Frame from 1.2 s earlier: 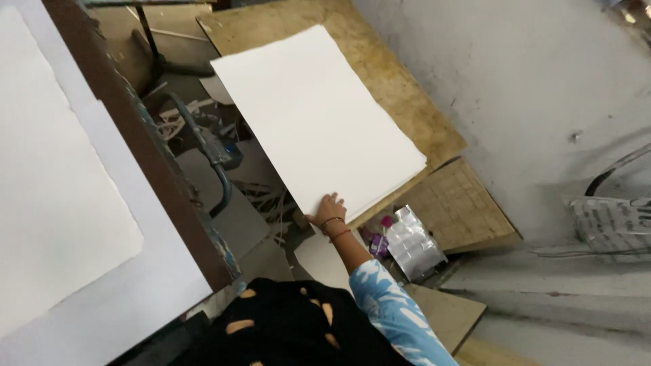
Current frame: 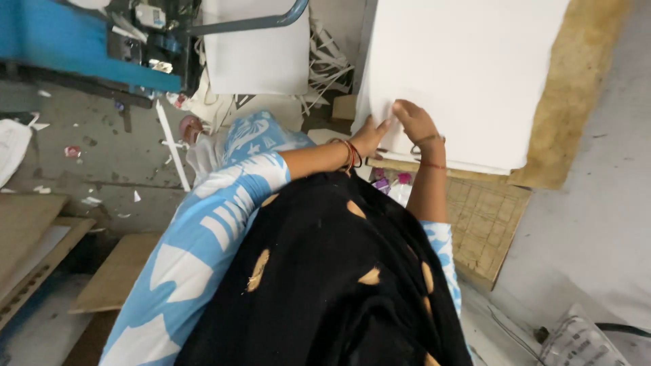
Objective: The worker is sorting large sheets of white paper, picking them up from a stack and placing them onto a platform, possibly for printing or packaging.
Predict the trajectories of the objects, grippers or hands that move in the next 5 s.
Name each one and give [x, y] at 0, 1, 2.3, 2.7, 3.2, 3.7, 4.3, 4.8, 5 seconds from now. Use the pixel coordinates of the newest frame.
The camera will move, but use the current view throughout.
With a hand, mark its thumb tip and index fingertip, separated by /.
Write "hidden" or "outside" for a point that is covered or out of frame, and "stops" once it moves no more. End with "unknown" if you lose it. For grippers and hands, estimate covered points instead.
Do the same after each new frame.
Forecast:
large white paper sheet: [463, 66] [445, 33] outside outside outside stops
large white paper sheet: hidden hidden [453, 29] [453, 29] [453, 29] [453, 29] [469, 55] [468, 43] [456, 22]
left hand: [391, 122]/[380, 115] [314, 101]/[313, 84] outside outside [16, 7]/outside outside [370, 133]/[374, 120] [380, 127]/[370, 114] [354, 119]/[357, 101]
right hand: [395, 109]/[399, 105] [451, 166]/[454, 172] outside outside [380, 24]/[381, 25] [380, 122]/[402, 116] [385, 104]/[397, 97] [401, 99]/[395, 101] [457, 129]/[452, 130]

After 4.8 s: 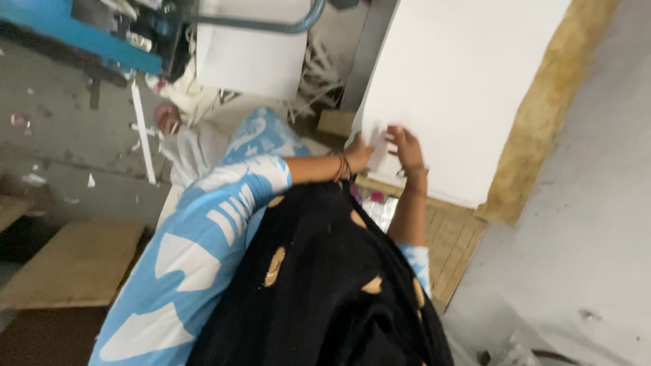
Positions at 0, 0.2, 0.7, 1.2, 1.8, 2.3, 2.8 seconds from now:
large white paper sheet: [463, 86] [453, 66] [439, 60] outside outside outside outside
left hand: [373, 148]/[365, 134] [350, 137]/[354, 119] [320, 87]/[321, 77] outside outside outside outside
right hand: [398, 126]/[390, 126] [442, 160]/[437, 159] [417, 177]/[415, 175] [431, 104]/[445, 83] outside outside [373, 130]/[398, 127]

